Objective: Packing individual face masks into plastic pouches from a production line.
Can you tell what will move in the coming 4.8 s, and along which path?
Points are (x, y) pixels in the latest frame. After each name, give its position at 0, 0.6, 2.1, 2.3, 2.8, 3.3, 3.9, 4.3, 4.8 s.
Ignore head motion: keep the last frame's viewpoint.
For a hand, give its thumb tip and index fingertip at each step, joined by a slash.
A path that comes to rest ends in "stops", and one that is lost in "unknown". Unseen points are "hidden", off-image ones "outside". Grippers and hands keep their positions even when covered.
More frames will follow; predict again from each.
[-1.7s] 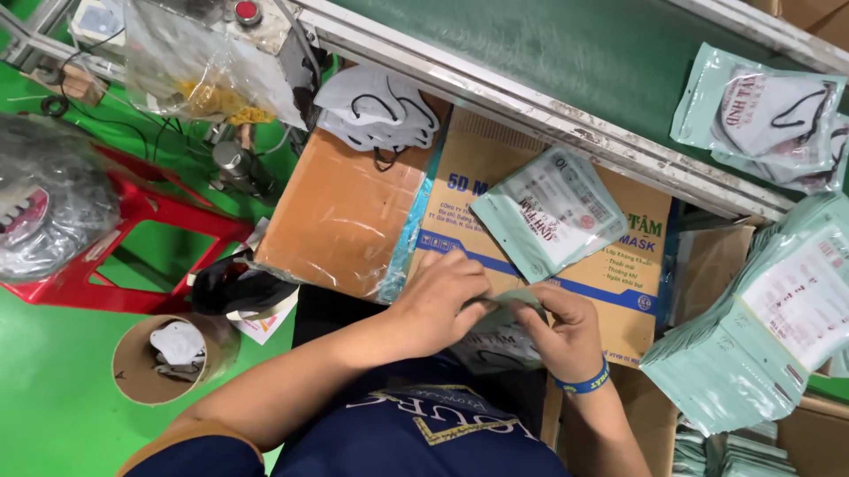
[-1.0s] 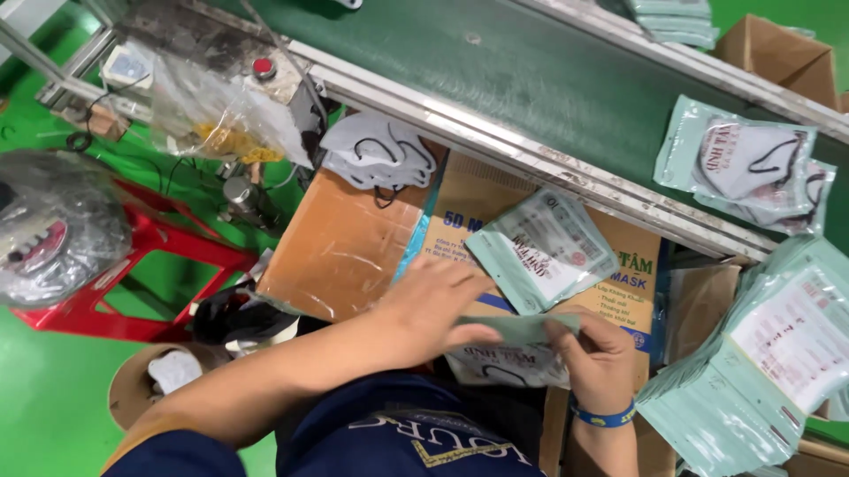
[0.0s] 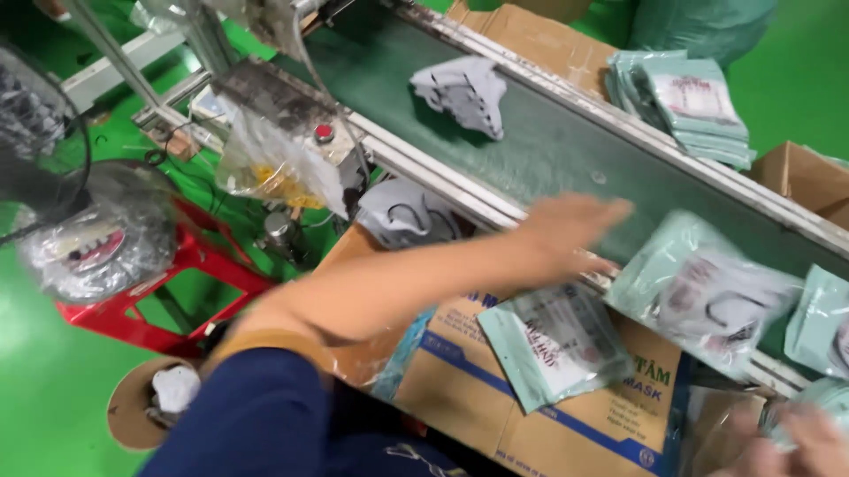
green pouch filled with masks: (703, 294) (691, 279) stops
stack of grey face masks: (460, 93) (451, 100) (445, 358) (442, 350) (443, 339) (441, 362) (473, 347) (459, 387) (481, 378)
green plastic mask pouch: (554, 344) (554, 344) (554, 344) (554, 344) (554, 344) (554, 344) (554, 344) (561, 317) (559, 322)
left hand: (598, 257)/(614, 198) (470, 116)/(478, 101) (431, 355)/(448, 322) (428, 351)/(445, 316) (421, 350)/(437, 329) (432, 354)/(450, 304) (433, 367)/(444, 338) (450, 376)/(466, 348) (464, 384)/(479, 361)
right hand: (776, 440)/(782, 428) (605, 373)/(605, 363) (451, 386)/(469, 334) (448, 369)/(465, 328) (497, 355)/(510, 319) (449, 344)/(460, 331) (466, 368)/(480, 335) (507, 350)/(511, 347) (528, 324)/(523, 312)

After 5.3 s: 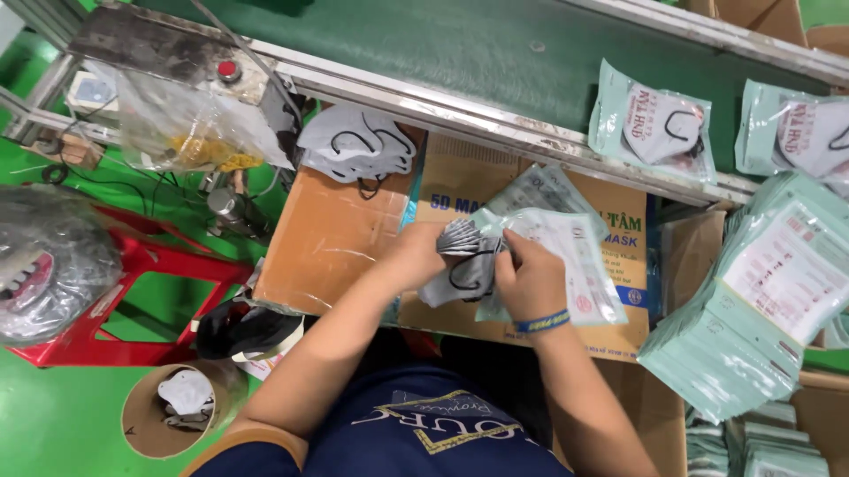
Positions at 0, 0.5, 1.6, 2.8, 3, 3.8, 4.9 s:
stack of grey face masks: (462, 261) (495, 256) (492, 345) hidden hidden hidden hidden
green plastic mask pouch: (554, 265) (550, 270) (489, 332) (700, 56) stops
stack of grey face masks: (356, 143) (356, 143) (356, 143) (438, 192) (445, 220) (415, 278) (470, 317)
green plastic mask pouch: hidden hidden hidden (536, 230) (536, 230) (536, 230) (532, 208)
left hand: (458, 255)/(462, 237) (480, 257)/(480, 244) (488, 308)/(487, 271) (425, 228)/(422, 213) (429, 263)/(422, 203) (409, 298)/(411, 241) (469, 320)/(479, 296)
right hand: (506, 254)/(504, 234) (481, 267)/(493, 231) (513, 308)/(509, 297) (434, 235)/(425, 224) (462, 239)/(453, 236) (414, 297)/(426, 257) (503, 245)/(507, 229)

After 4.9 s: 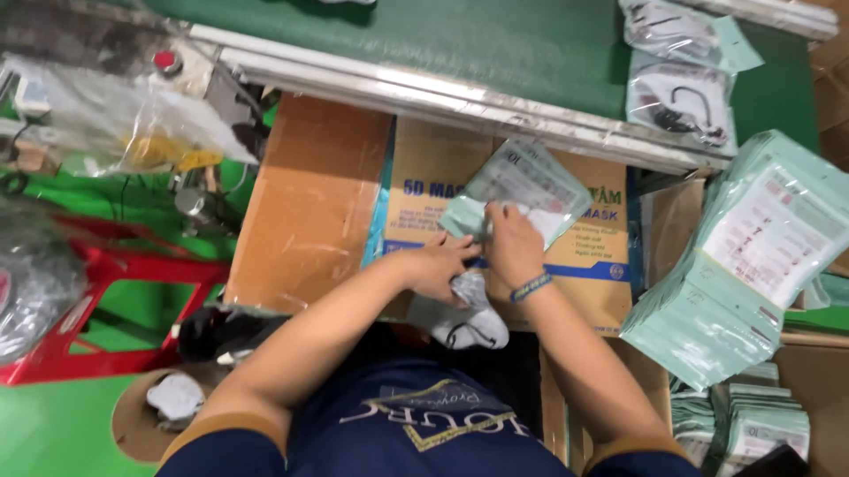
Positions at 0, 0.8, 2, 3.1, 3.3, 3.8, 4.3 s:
stack of grey face masks: (460, 313) (457, 259) (482, 331) (503, 342) (509, 338) (504, 345) (513, 328)
green plastic mask pouch: (520, 199) (522, 239) (478, 325) (508, 330) (514, 328) (507, 334) (518, 318)
left hand: (460, 314)/(469, 288) (461, 251)/(467, 241) (465, 313)/(464, 279) (502, 297)/(500, 286) (506, 297)/(503, 289) (504, 299)/(500, 283) (472, 300)/(466, 291)
right hand: (492, 236)/(495, 219) (474, 255)/(483, 217) (510, 312)/(498, 300) (540, 297)/(534, 289) (534, 299)/(527, 288) (542, 297)/(539, 286) (558, 294)/(551, 286)

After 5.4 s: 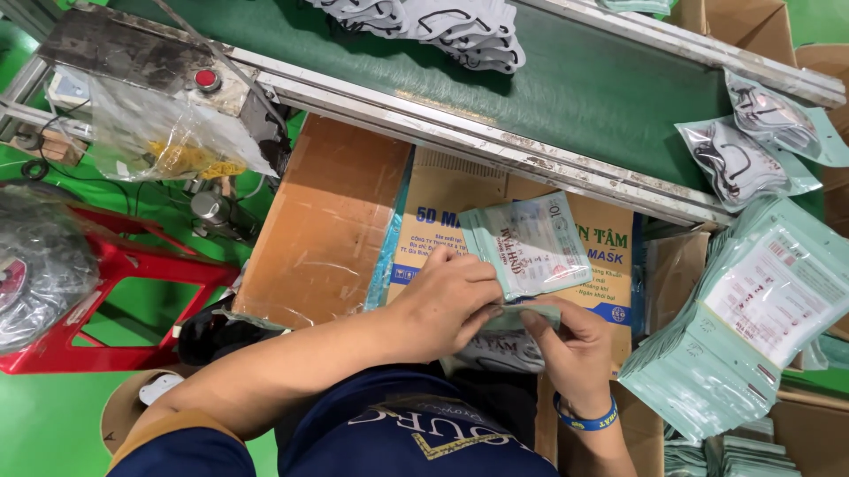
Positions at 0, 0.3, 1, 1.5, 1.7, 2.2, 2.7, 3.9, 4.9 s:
stack of grey face masks: (501, 350) (490, 349) (762, 147) hidden hidden hidden hidden hidden hidden
green plastic mask pouch: (504, 339) (493, 337) (777, 139) (788, 116) stops
stack of grey face masks: (471, 33) (471, 33) (471, 33) (480, 46) (541, 91) (396, 234) (392, 282) (442, 314) (485, 244)
green plastic mask pouch: (527, 246) (527, 246) (527, 246) (527, 246) (527, 246) (527, 246) (527, 246) (524, 232) (551, 249)
left hand: (493, 316)/(495, 308) (467, 312)/(459, 298) (451, 118)/(444, 81) (476, 65)/(480, 59) (493, 133)/(496, 98) (381, 263)/(390, 214) (393, 280)/(393, 240) (448, 318)/(465, 279) (477, 265)/(483, 257)
right hand: (526, 318)/(524, 307) (554, 314)/(548, 304) outside/(841, 207) (544, 207)/(566, 179) (466, 189)/(527, 135) (397, 272)/(411, 222) (401, 286)/(404, 247) (489, 272)/(496, 264) (477, 279)/(491, 240)

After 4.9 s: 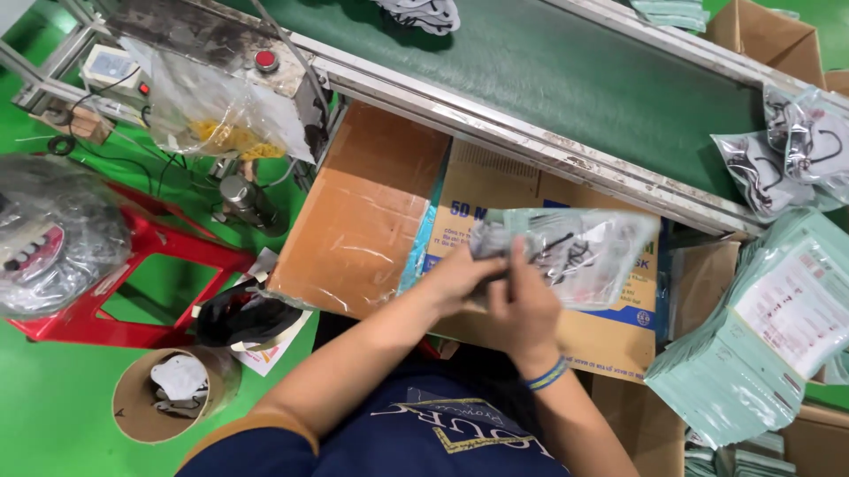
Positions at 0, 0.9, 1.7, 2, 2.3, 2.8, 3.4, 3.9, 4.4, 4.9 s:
stack of grey face masks: (520, 249) (508, 348) (499, 335) (504, 361) (496, 357) (504, 306) hidden hidden hidden hidden
green plastic mask pouch: (577, 258) (510, 335) (504, 324) (501, 345) (493, 341) (479, 297) outside hidden hidden hidden
bundle of empty green pouches: hidden hidden (758, 315) (758, 315) (758, 315) (758, 315) (702, 300) (724, 302) (550, 271) (494, 315)
left hand: (502, 270)/(508, 262) (501, 318)/(502, 301) (469, 312)/(454, 308) (466, 317)/(454, 299) (494, 313)/(491, 298) (507, 269)/(505, 262) (658, 287)/(622, 287) (720, 287)/(714, 302) (542, 219)/(544, 206) (314, 116)/(303, 102)
right hand: (504, 283)/(521, 245) (532, 320)/(528, 308) (564, 318)/(560, 302) (550, 310)/(548, 303) (527, 318)/(526, 307) (665, 330)/(657, 320) (709, 339)/(723, 353) (720, 313)/(723, 302) (575, 266)/(569, 245) (528, 292)/(519, 264)

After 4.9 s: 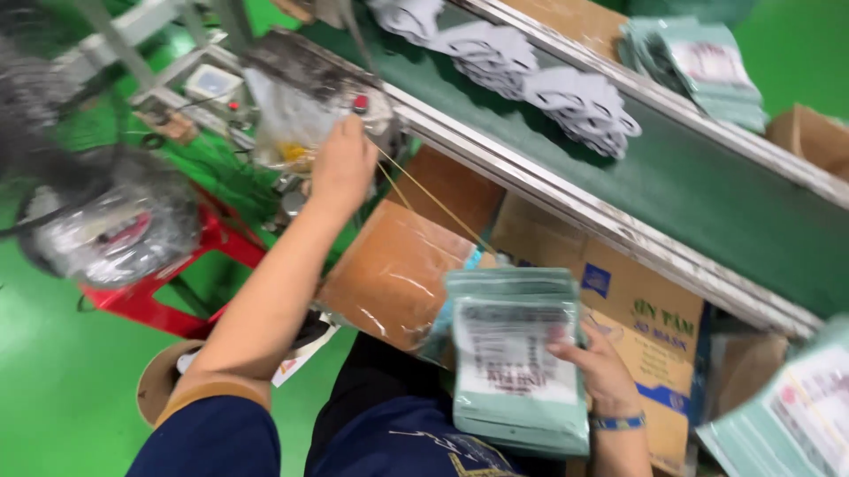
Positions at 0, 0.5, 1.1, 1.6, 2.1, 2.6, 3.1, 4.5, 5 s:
bundle of empty green pouches: (517, 360) (522, 370) (534, 376) (468, 416) (577, 317) (581, 298) stops
yellow rubber band: (427, 201) (430, 219) (428, 211) hidden hidden hidden hidden hidden hidden
stack of grey face masks: (584, 109) (584, 109) (584, 109) (584, 109) (584, 109) (559, 127) (634, 150) (435, 291) (470, 276)
left hand: (378, 148)/(371, 134) (410, 153)/(409, 147) (409, 174)/(409, 172) (415, 164)/(416, 156) (295, 112)/(270, 97) (537, 161)/(580, 115) (587, 186)/(592, 155) (427, 316)/(431, 263) (424, 333)/(438, 271)
right hand: (553, 344)/(547, 315) (542, 385)/(529, 347) (567, 391)/(560, 342) (604, 412)/(576, 378) (611, 319)/(613, 304) (612, 366)/(624, 349) (574, 271)/(627, 240) (441, 315)/(447, 282) (448, 327)/(454, 307)

